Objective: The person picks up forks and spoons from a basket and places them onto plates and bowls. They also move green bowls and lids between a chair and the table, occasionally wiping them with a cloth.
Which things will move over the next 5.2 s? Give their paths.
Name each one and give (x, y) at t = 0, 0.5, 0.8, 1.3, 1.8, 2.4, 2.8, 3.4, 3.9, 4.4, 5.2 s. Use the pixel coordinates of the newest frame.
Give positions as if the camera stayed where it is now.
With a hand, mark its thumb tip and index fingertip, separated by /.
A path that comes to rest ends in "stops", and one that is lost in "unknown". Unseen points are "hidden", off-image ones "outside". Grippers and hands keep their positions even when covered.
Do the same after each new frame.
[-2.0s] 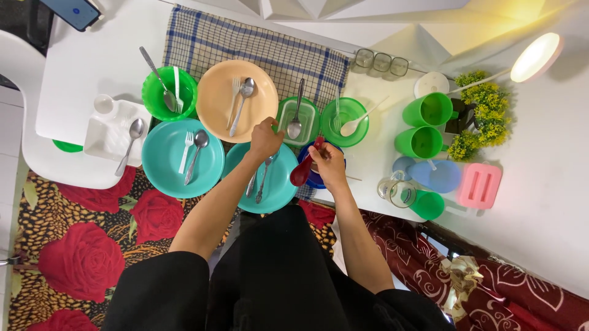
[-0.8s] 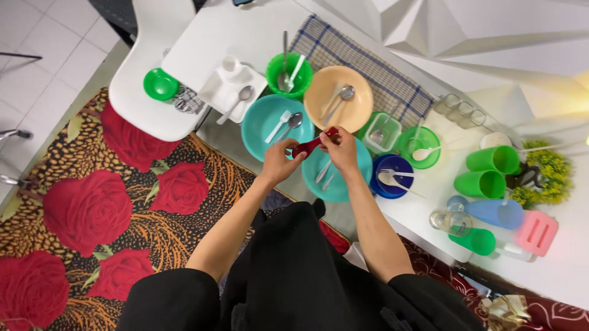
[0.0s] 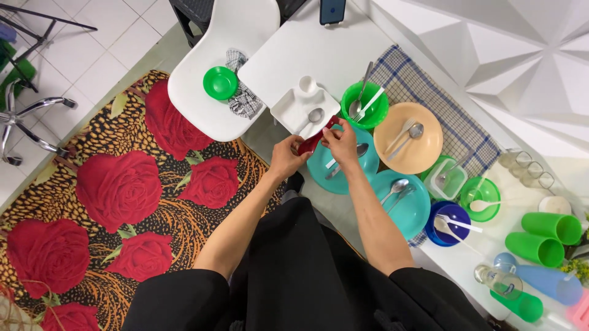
red plastic soup spoon: (316, 139) (315, 119) (303, 114) (226, 104) (195, 99) (189, 95) (205, 84) (320, 77) (379, 73) (376, 64) (347, 51)
translucent green saucer: (220, 83) (220, 83) (220, 83) (220, 83) (220, 83) (190, 97) (186, 77) (284, 28) (340, 43) (340, 59) (339, 56)
left hand: (309, 155)/(303, 142) (315, 136)/(307, 124) (281, 95)/(279, 110) (203, 104)/(203, 113) (186, 110)/(183, 119) (178, 109)/(179, 112) (173, 87)/(175, 89) (259, 26)/(259, 26) (322, 28)/(320, 33) (323, 46)/(320, 50) (324, 50)/(317, 53)
right hand: (325, 128)/(330, 121) (320, 108)/(326, 98) (309, 97)/(310, 98) (225, 85)/(225, 87) (195, 79)/(195, 80) (189, 74)/(189, 76) (204, 65)/(205, 66) (332, 59)/(330, 60) (396, 58)/(395, 60) (391, 50)/(393, 51) (354, 38)/(357, 40)

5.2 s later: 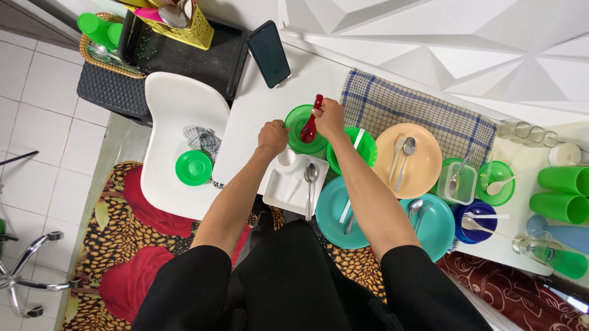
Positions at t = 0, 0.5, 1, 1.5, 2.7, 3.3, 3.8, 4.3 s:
red plastic soup spoon: (312, 123) (311, 127) (306, 129) (304, 140) stops
translucent green saucer: (306, 129) (305, 129) (303, 129) (301, 142) stops
left hand: (288, 128)/(282, 132) (289, 134)/(281, 123) (288, 132)/(278, 122) (267, 137)/(257, 134) (131, 264)/(132, 259) (79, 239)/(83, 234) (30, 182)/(39, 180) (46, 154)/(50, 154)
right hand: (314, 110)/(317, 111) (313, 113)/(317, 115) (307, 114)/(317, 116) (283, 147)/(292, 142) (154, 257)/(155, 240) (87, 235)/(90, 222) (55, 181)/(58, 176) (97, 142)/(99, 140)

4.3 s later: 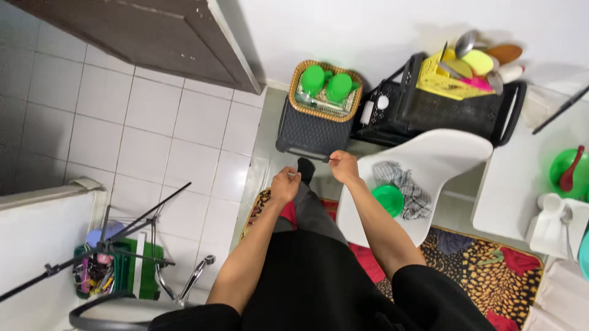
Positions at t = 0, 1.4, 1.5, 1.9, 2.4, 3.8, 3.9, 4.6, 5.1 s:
translucent green saucer: (387, 200) (387, 200) (387, 200) (387, 200) (365, 225) (369, 239) (371, 252) (424, 327) (459, 312)
clear plastic fork: hidden (280, 101) (284, 114) (298, 165) (311, 207) (338, 220) (348, 230) (405, 291) (438, 284)
left hand: (299, 174)/(294, 172) (278, 115)/(271, 106) (280, 122)/(279, 120) (293, 173)/(296, 177) (309, 211)/(310, 214) (332, 225)/(333, 227) (337, 227)/(337, 230) (404, 298)/(393, 299) (439, 296)/(430, 294)
right hand: (332, 160)/(331, 157) (285, 100)/(285, 100) (288, 112)/(286, 110) (303, 165)/(299, 166) (352, 226)/(355, 229) (362, 254)/(363, 253) (363, 265)/(364, 262) outside (457, 323)/(452, 315)

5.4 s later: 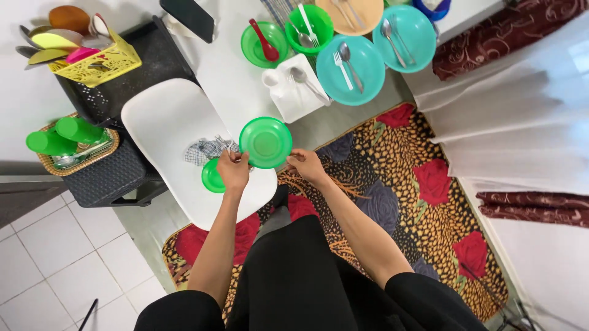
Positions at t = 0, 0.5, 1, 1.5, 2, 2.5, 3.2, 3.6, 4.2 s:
translucent green saucer: (266, 143) (252, 108) (245, 104) (241, 99) (259, 104) stops
clear plastic fork: (226, 147) (222, 116) (222, 115) (217, 110) (271, 36) (265, 29) (259, 33) (261, 37) (259, 19)
left hand: (247, 152)/(236, 161) (237, 117)/(232, 126) (233, 120)/(231, 124) (228, 116)/(228, 121) (269, 46)/(266, 56) (256, 21)/(254, 27) (249, 31)/(248, 27) (254, 34)/(249, 32) (270, 26)/(267, 30)
right hand: (288, 156)/(286, 154) (292, 107)/(288, 108) (304, 72)/(299, 76) (294, 68)/(290, 72) (276, 36)/(270, 29) (276, 35)/(277, 36) (271, 36)/(272, 35) (286, 31)/(285, 33) (286, 38)/(283, 39)

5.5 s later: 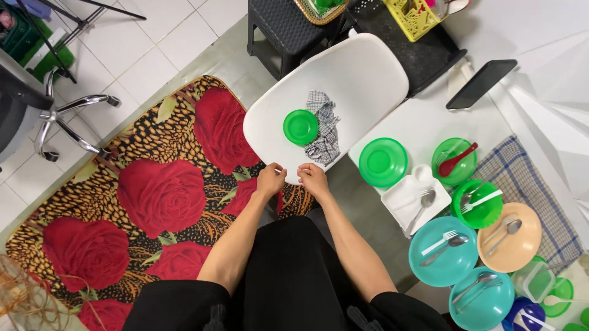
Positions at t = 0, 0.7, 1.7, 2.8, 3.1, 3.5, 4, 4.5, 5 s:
translucent green saucer: (301, 127) (296, 127) (353, 131) (513, 178) (550, 172) (573, 168) (540, 165) (516, 168) (513, 167)
translucent green saucer: hidden hidden (354, 129) (440, 126) (440, 126) (450, 126) (445, 126) (453, 131) (453, 131)
left hand: (285, 170)/(281, 171) (257, 154)/(255, 156) (329, 118)/(332, 119) (405, 114)/(400, 113) (402, 114)/(397, 113) (408, 117)/(400, 113) (407, 117)/(397, 110) (409, 117)/(399, 97) (403, 119)/(395, 99)
right hand: (299, 172)/(299, 171) (295, 136)/(295, 139) (357, 153)/(354, 156) (500, 197)/(494, 197) (533, 191)/(526, 192) (561, 189)/(551, 188) (536, 182)/(525, 184) (505, 182)/(500, 184) (497, 181)/(496, 189)

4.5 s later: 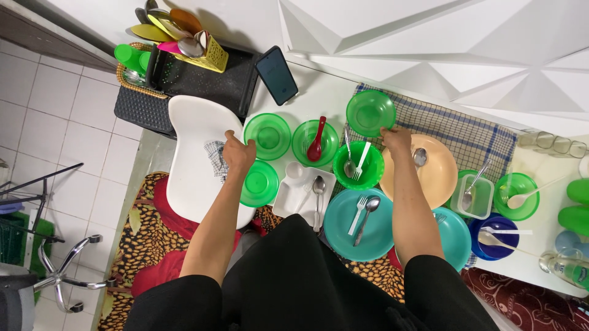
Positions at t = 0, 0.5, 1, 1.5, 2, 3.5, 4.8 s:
metal spoon: hidden hidden hidden hidden hidden (125, 113) (99, 155)
left hand: (250, 141)/(232, 133) (247, 146)/(229, 137) (240, 152)/(221, 143) (205, 205)/(204, 201) (135, 252)/(136, 249) (73, 147)/(77, 149) (80, 146)/(92, 150)
right hand: (381, 127)/(381, 129) (376, 130)/(381, 136) (395, 122)/(402, 127) (238, 188)/(244, 175) (156, 227)/(160, 215) (142, 120)/(140, 113) (132, 108)/(133, 106)

